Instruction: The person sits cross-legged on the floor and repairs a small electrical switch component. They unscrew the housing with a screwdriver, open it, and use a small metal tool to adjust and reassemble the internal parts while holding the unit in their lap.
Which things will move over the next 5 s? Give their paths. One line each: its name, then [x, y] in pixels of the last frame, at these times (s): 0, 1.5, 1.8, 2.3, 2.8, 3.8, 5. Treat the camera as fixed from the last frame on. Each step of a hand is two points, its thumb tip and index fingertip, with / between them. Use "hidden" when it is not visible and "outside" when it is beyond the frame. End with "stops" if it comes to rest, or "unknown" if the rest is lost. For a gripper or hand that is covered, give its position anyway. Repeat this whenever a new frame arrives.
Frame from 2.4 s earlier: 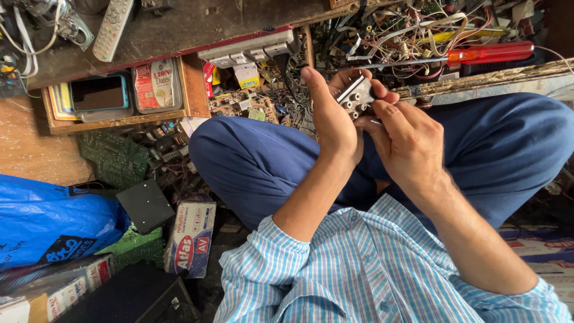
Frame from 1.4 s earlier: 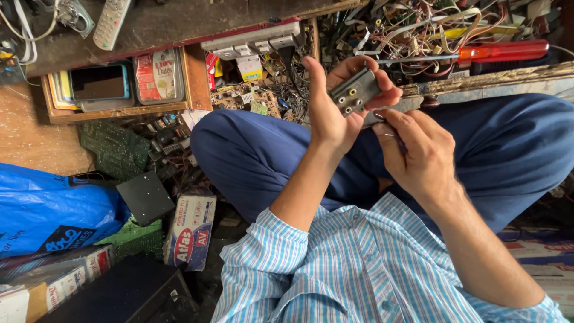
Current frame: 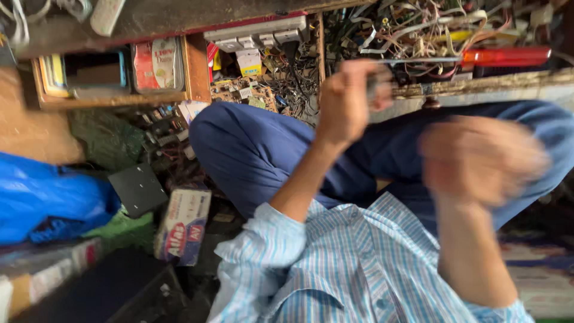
small black and metal switch box with sockets: [371, 87] [363, 75] [362, 75] [362, 74] [368, 75] [350, 75] [358, 75]
metal tweezers: hidden [415, 101] [394, 105] [396, 100] [402, 105] [422, 105] [393, 100]
left hand: [348, 63]/[379, 71] [348, 71]/[365, 48] [350, 77]/[363, 51] [355, 83]/[366, 55] [369, 89]/[373, 59] [346, 89]/[341, 57] [356, 90]/[348, 56]
right hand: [430, 116]/[421, 121] [403, 104]/[409, 98] [383, 106]/[391, 104] [380, 104]/[384, 102] [384, 101]/[382, 102] [405, 107]/[412, 99] [380, 104]/[379, 94]

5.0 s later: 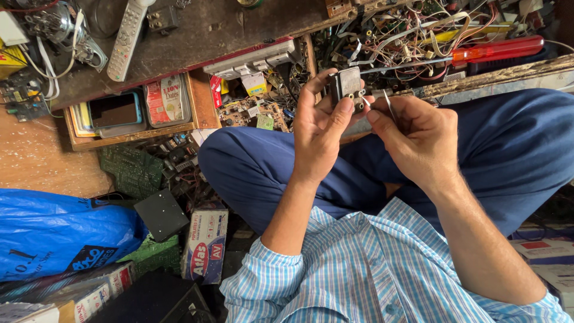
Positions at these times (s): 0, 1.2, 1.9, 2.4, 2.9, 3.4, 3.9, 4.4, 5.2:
small black and metal switch box with sockets: [347, 88] [361, 99] [337, 105] [345, 93] [350, 94] [270, 67] [265, 44] [272, 44] [277, 45]
metal tweezers: [386, 108] [393, 115] [452, 76] [398, 108] [390, 109] [383, 100] [339, 7] [343, 13] [345, 40]
left hand: [347, 103]/[336, 71] [370, 115]/[357, 74] [334, 112]/[333, 84] [341, 104]/[344, 73] [350, 104]/[362, 88] [266, 76]/[273, 52] [264, 51]/[272, 36] [272, 50]/[281, 33] [273, 50]/[285, 34]
right hand: [373, 113]/[371, 104] [374, 112]/[368, 114] [449, 85]/[465, 62] [385, 116]/[384, 110] [376, 110]/[370, 119] [374, 107]/[377, 103] [336, 13]/[340, 10] [343, 20]/[348, 18] [338, 43]/[342, 31]

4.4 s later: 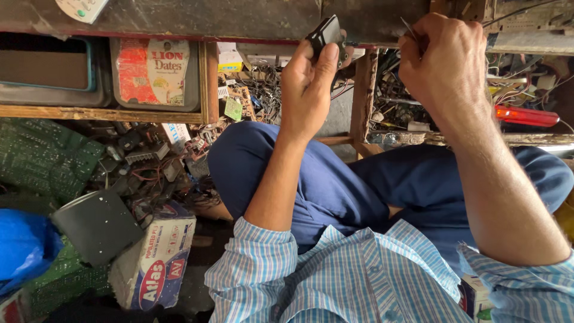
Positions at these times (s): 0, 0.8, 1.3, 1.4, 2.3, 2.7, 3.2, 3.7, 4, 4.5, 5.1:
small black and metal switch box with sockets: [328, 39] [331, 42] [333, 41] [334, 42] [347, 59] [379, 114] [398, 125] [407, 130] [411, 128] [384, 133] [377, 131]
metal tweezers: [413, 33] [419, 67] [416, 40] [413, 39] [415, 69] [421, 144] [428, 153] [434, 158] [427, 158] [399, 146] [401, 133]
left hand: [331, 49]/[339, 30] [329, 48]/[342, 32] [330, 48]/[343, 31] [331, 48]/[344, 33] [338, 60]/[358, 48] [370, 114]/[388, 96] [397, 132]/[407, 111] [412, 147]/[412, 119] [414, 143]/[411, 113] [393, 133]/[387, 125] [384, 156]/[363, 95]
right hand: [411, 41]/[414, 40] [412, 68]/[416, 55] [410, 42]/[415, 37] [408, 37]/[412, 34] [406, 72]/[412, 68] [410, 145]/[404, 142] [413, 149]/[405, 156] [418, 155]/[406, 152] [416, 155]/[407, 157] [394, 152]/[386, 158] [373, 154]/[384, 113]

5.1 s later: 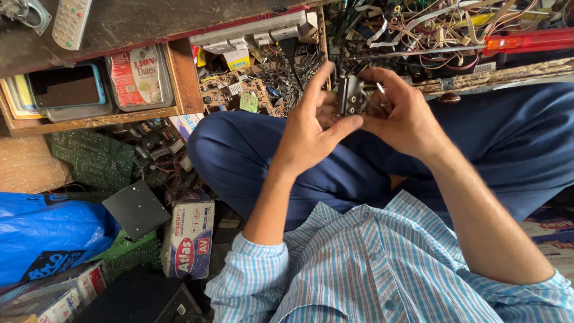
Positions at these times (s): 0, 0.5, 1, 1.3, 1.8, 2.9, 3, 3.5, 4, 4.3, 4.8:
small black and metal switch box with sockets: [351, 95] [329, 78] [337, 82] [340, 83] [341, 83] [350, 89] [349, 88] [352, 89] [344, 87] stops
metal tweezers: [381, 92] [393, 91] [377, 99] [371, 92] [372, 91] [379, 87] [379, 87] [382, 92] [369, 92] stops
left hand: [357, 119]/[326, 60] [344, 99]/[324, 50] [350, 103]/[336, 58] [349, 102]/[338, 58] [348, 104]/[337, 55] [359, 112]/[340, 64] [360, 109]/[341, 61] [357, 113]/[345, 65] [353, 108]/[341, 59] [354, 109]/[340, 58] [354, 110]/[343, 64]
right hand: [354, 120]/[360, 74] [375, 103]/[383, 87] [372, 106]/[374, 101] [362, 98]/[371, 106] [363, 97]/[368, 105] [372, 96]/[382, 110] [372, 98]/[379, 112] [371, 102]/[371, 113] [361, 95]/[372, 95] [360, 93]/[371, 98] [361, 96]/[372, 103]

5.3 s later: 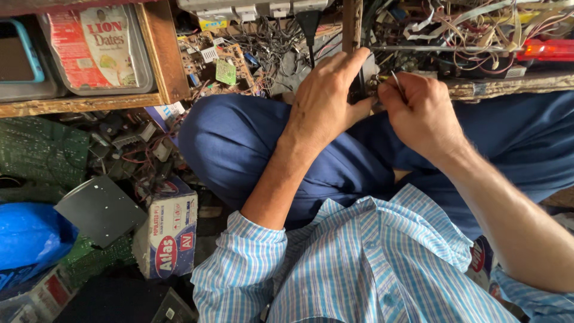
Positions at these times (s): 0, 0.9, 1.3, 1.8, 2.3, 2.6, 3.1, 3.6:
small black and metal switch box with sockets: [366, 78] [368, 86] [369, 79] [383, 92] [403, 114] [405, 117] [379, 109] [389, 111]
metal tweezers: [396, 86] [459, 79] [452, 88] [429, 116] [441, 129] [432, 141] [428, 135] [425, 137]
left hand: [371, 103]/[366, 49] [375, 107]/[371, 56] [387, 102]/[369, 46] [398, 113]/[377, 64] [411, 136]/[410, 69] [404, 96]/[405, 78] [363, 59]/[398, 77] [381, 58]/[409, 83]
right hand: [382, 87]/[386, 96] [445, 82]/[458, 66] [441, 99]/[440, 86] [411, 120]/[419, 102] [419, 129]/[426, 110] [409, 145]/[413, 127] [410, 142]/[407, 127] [406, 139]/[406, 121]

